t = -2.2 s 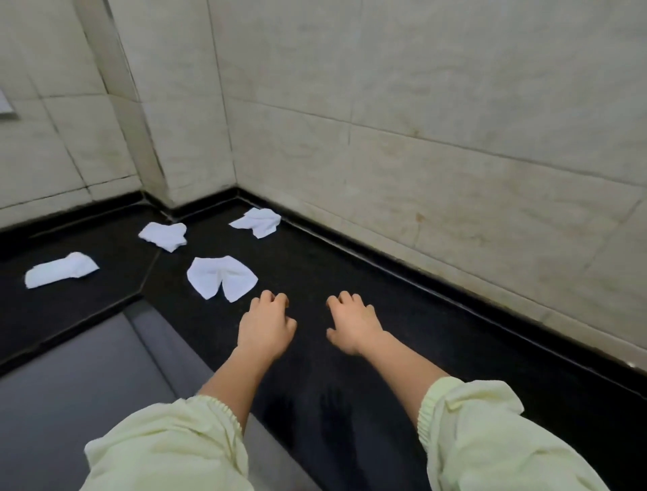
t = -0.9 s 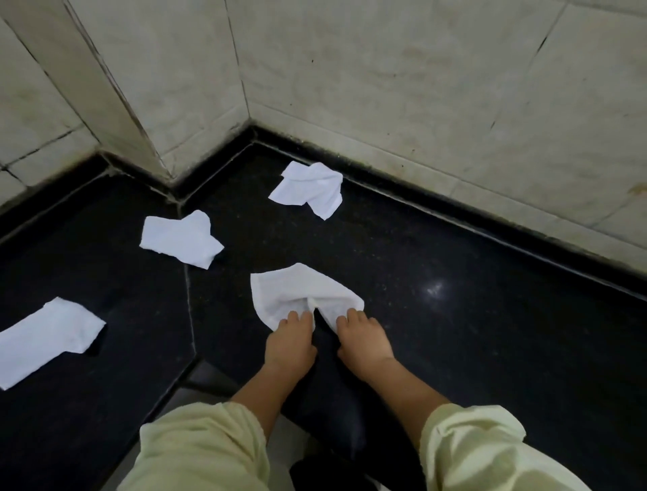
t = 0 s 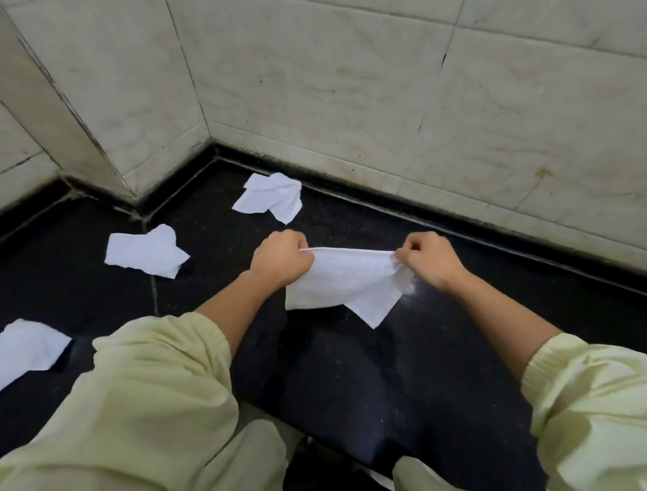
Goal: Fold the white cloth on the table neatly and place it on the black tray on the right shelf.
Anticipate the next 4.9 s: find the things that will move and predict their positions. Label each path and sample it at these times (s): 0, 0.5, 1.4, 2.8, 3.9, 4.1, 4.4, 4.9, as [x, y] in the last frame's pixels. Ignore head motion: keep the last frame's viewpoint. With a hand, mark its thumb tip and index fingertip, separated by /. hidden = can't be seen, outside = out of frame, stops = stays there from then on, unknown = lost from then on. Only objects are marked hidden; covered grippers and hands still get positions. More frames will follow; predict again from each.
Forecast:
white cloth: [349, 278] [394, 253] [380, 334] [376, 327] [374, 328] [369, 327] [352, 322] [335, 317]
left hand: [302, 255]/[303, 260] [327, 229]/[334, 236] [322, 328]/[318, 331] [341, 343]/[326, 323] [327, 337]/[322, 326] [321, 341]/[320, 326] stops
right hand: [400, 252]/[407, 262] [447, 235]/[447, 251] [429, 331]/[425, 333] [413, 349]/[427, 356] [419, 333]/[422, 338] [411, 325]/[414, 327] [371, 319]/[376, 315] [333, 327]/[334, 322]

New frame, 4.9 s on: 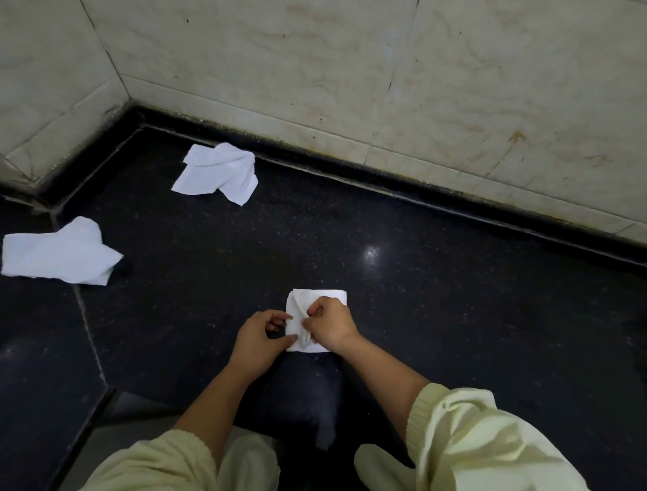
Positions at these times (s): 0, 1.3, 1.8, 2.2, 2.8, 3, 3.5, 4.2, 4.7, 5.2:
white cloth: [311, 318] [317, 323] [324, 323] [330, 314] [402, 344] [468, 358] outside outside outside outside
left hand: [295, 337]/[292, 319] [290, 318]/[282, 325] [305, 334]/[302, 337] [317, 317]/[324, 325] [375, 338]/[379, 317] [434, 349]/[434, 321] outside outside outside outside
right hand: [308, 322]/[308, 317] [347, 322]/[350, 320] [339, 316]/[335, 308] [343, 304]/[336, 295] [421, 352]/[419, 335] [483, 367]/[480, 345] outside outside outside outside

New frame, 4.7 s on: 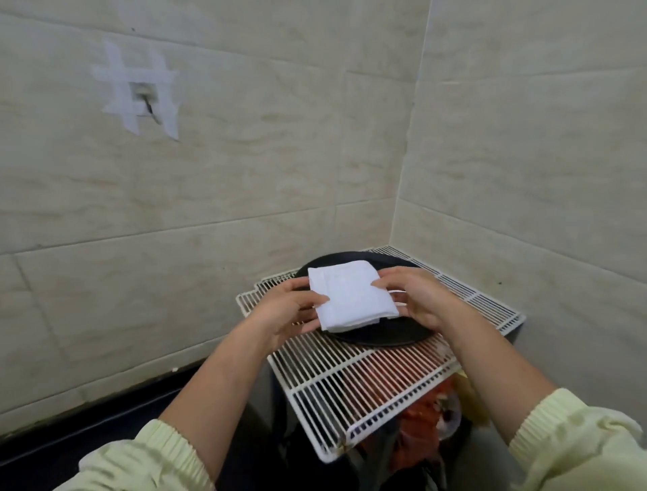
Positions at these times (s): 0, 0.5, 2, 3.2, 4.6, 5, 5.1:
white cloth: [351, 294] [414, 262] [410, 281] hidden hidden hidden hidden
left hand: [326, 301]/[322, 283] [391, 273]/[377, 261] [278, 303]/[268, 289] unknown
right hand: [372, 286]/[369, 277] [418, 265]/[414, 258] [309, 294]/[307, 286] unknown

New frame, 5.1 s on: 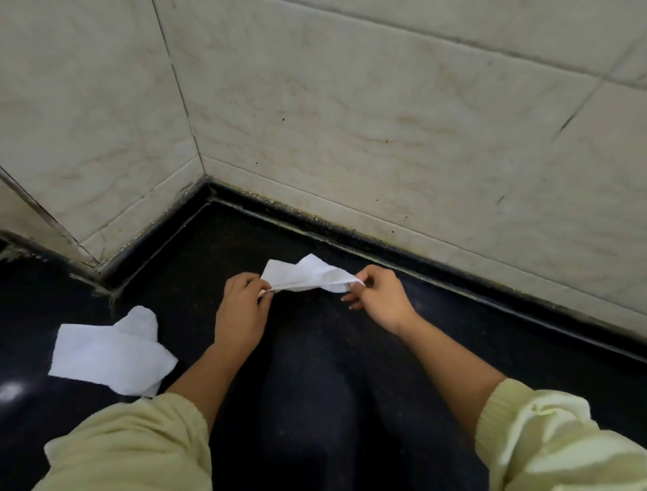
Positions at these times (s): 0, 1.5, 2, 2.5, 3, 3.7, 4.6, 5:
white cloth: [308, 275] outside outside outside outside outside outside outside
left hand: [269, 293]/[267, 289] outside outside [455, 463]/[450, 446] outside/[454, 472] outside/[431, 483] outside outside
right hand: [356, 283]/[355, 290] outside outside outside outside outside outside outside

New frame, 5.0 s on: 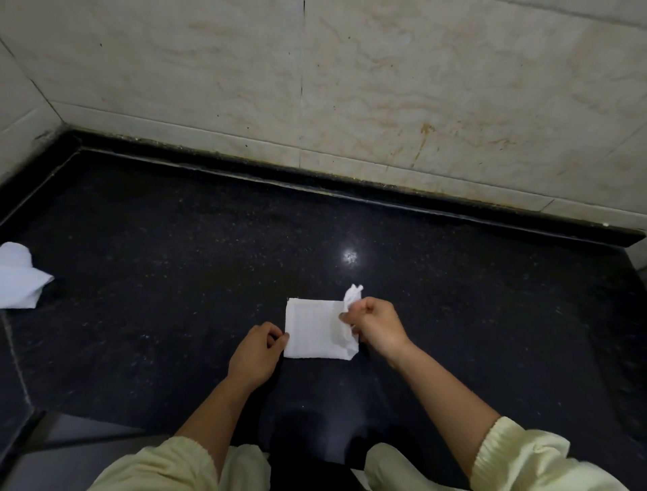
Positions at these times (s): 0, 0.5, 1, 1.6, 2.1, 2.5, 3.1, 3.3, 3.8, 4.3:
white cloth: [321, 328] [317, 328] [317, 332] [316, 328] [317, 329] [320, 318] [331, 322] [350, 317] [475, 306] outside
left hand: [285, 331]/[282, 337] [285, 333]/[282, 336] [283, 335]/[281, 337] [295, 339]/[285, 342] [296, 345]/[283, 332] [290, 330]/[292, 340] [308, 324]/[310, 314] [331, 313]/[335, 300] [527, 327]/[523, 310] outside
right hand: [343, 317]/[350, 316] [300, 326]/[304, 318] [315, 316]/[310, 313] [339, 332]/[343, 332] [335, 331]/[341, 328] [325, 311]/[329, 308] [350, 323]/[349, 309] [372, 322]/[372, 306] [584, 348]/[579, 324] outside

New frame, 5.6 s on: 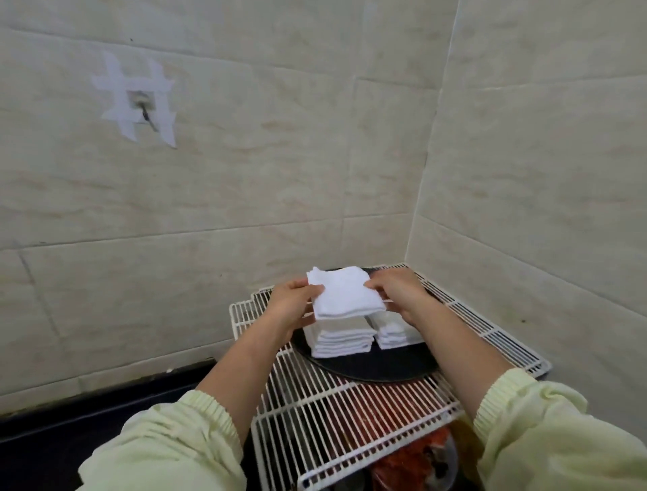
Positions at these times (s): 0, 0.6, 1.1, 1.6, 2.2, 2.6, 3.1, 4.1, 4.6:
white cloth: [345, 292] [330, 314] [342, 305] [342, 305] hidden hidden hidden hidden hidden
left hand: [323, 288]/[322, 283] [320, 316]/[307, 309] [234, 312]/[228, 308] outside unknown
right hand: [366, 287]/[365, 280] [366, 308]/[363, 310] [280, 302]/[282, 296] outside unknown

